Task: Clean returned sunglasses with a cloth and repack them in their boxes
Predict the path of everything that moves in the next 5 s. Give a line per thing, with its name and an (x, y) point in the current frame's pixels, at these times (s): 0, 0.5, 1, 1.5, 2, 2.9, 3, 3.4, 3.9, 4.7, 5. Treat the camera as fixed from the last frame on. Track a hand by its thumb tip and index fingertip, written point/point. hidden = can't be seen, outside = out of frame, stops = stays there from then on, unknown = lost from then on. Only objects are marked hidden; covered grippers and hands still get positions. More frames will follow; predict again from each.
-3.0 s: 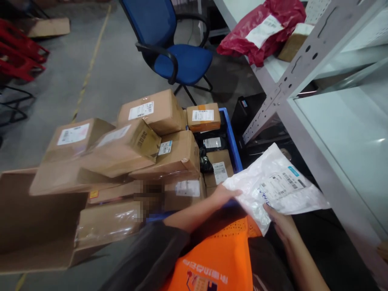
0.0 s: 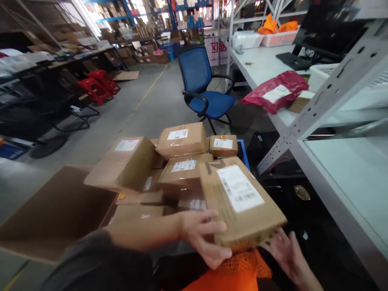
cardboard box with dark print and large label: (240, 200) (250, 223) (250, 232) (269, 239) (305, 212) (378, 159) stops
small cardboard box with orange tape: (223, 145) (223, 145) (223, 145) (223, 145) (223, 145) (223, 145) (229, 144) (227, 145) (266, 96) outside outside
right hand: (289, 228)/(263, 220) (300, 250)/(272, 211) (314, 266)/(283, 220) (322, 270)/(292, 234) outside/(359, 242) (337, 204)/(373, 195) (330, 207)/(350, 191) (324, 206)/(339, 186) (327, 205)/(341, 187) (349, 220)/(345, 198) (333, 214)/(345, 198)

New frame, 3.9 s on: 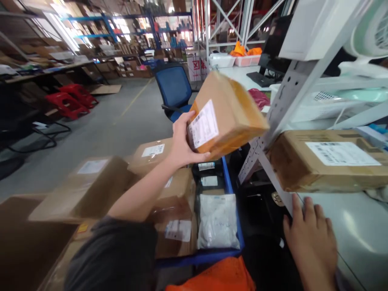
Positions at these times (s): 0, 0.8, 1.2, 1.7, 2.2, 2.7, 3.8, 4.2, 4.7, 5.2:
small cardboard box with orange tape: (224, 116) (365, 140) (329, 136) hidden hidden hidden hidden hidden hidden hidden
cardboard box with blue-and-white label: (176, 192) (176, 192) (176, 192) (176, 195) (175, 197) (226, 203) (218, 182) (215, 181) (206, 189) (194, 190)
left hand: (211, 155)/(195, 114) outside/(384, 102) (182, 147)/(180, 140) unknown
right hand: (289, 215)/(296, 196) (305, 230)/(300, 207) (293, 224)/(300, 207) unknown

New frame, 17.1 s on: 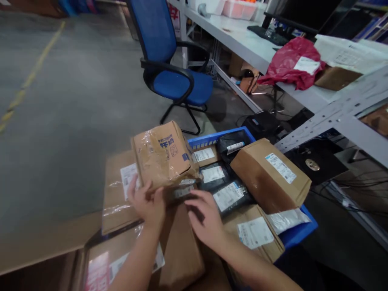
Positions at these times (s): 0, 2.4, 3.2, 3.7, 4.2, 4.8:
cardboard box with blue 5 logo: (165, 158) hidden hidden hidden hidden (101, 190)
dark gray plastic-wrapped parcel: (213, 175) (213, 175) (213, 175) (210, 177) (211, 177) (205, 175)
right hand: (193, 213)/(185, 204) (208, 195)/(205, 181) (222, 187)/(211, 167) (218, 187)/(203, 171) (216, 188)/(202, 173) (221, 183)/(205, 161)

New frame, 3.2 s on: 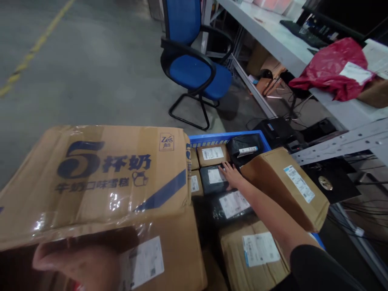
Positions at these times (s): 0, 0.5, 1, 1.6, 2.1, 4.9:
cardboard box with blue 5 logo: hidden hidden hidden (101, 177) (106, 176) outside
dark gray plastic-wrapped parcel: (214, 178) (216, 178) (217, 178) (213, 176) (215, 176) outside
right hand: (228, 190)/(218, 168) (223, 190)/(209, 170) (221, 191)/(208, 172) (229, 187)/(215, 161) (197, 191)/(202, 170) unknown

